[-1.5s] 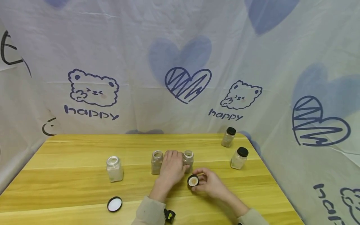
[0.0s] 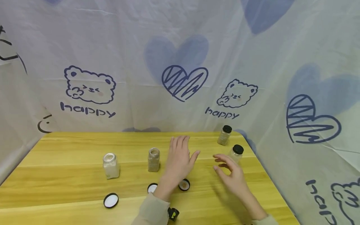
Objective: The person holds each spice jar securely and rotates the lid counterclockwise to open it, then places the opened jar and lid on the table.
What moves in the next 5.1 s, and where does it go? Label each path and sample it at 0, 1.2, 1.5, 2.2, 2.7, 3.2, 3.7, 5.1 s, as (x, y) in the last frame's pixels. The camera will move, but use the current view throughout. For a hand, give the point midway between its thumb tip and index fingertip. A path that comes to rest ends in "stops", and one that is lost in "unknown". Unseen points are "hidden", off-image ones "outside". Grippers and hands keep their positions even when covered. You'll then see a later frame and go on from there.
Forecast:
glass jar of pale beige spice: (235, 156) (233, 158) (230, 159) (217, 163) (210, 162) stops
black lid with clean white liner: (238, 149) (237, 149) (233, 150) (218, 155) (211, 154) stops
left hand: (193, 142) (224, 152) (223, 153) (213, 157) (206, 156) stops
right hand: (211, 159) (234, 144) (230, 146) (216, 151) (208, 151) stops

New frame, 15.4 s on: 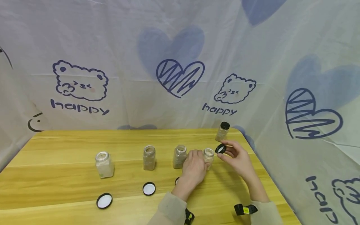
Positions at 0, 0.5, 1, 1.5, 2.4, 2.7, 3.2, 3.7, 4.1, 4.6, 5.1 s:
black lid with clean white liner: (220, 149) (221, 161) (215, 174) (213, 179) stops
glass jar of brown spice: (222, 133) (222, 133) (222, 133) (222, 133) (222, 133) (222, 133) (222, 133) (221, 134) (213, 136) (191, 139) (164, 140)
black screw lid: (225, 125) (225, 125) (225, 125) (225, 125) (225, 125) (225, 125) (225, 125) (225, 125) (216, 127) (193, 129) (165, 130)
left hand: (203, 156) (203, 156) (203, 156) (203, 155) (203, 155) (203, 155) (202, 155) (202, 155) (203, 148) (169, 133) (114, 129)
right hand: (216, 147) (218, 158) (212, 170) (210, 176) (220, 153) (224, 142) (225, 130) (221, 124) (213, 126) (191, 130) (164, 131)

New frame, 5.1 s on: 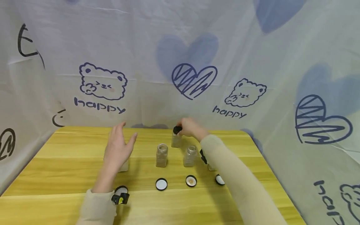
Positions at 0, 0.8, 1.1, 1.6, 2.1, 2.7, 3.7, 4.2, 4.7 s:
glass jar of brown spice: (177, 139) (142, 143) (133, 144) (129, 146) stops
black screw lid: (177, 129) (141, 132) (132, 133) (126, 134) stops
left hand: (132, 127) (115, 133) (123, 138) stops
right hand: (176, 131) (141, 132) (133, 133) (128, 133) stops

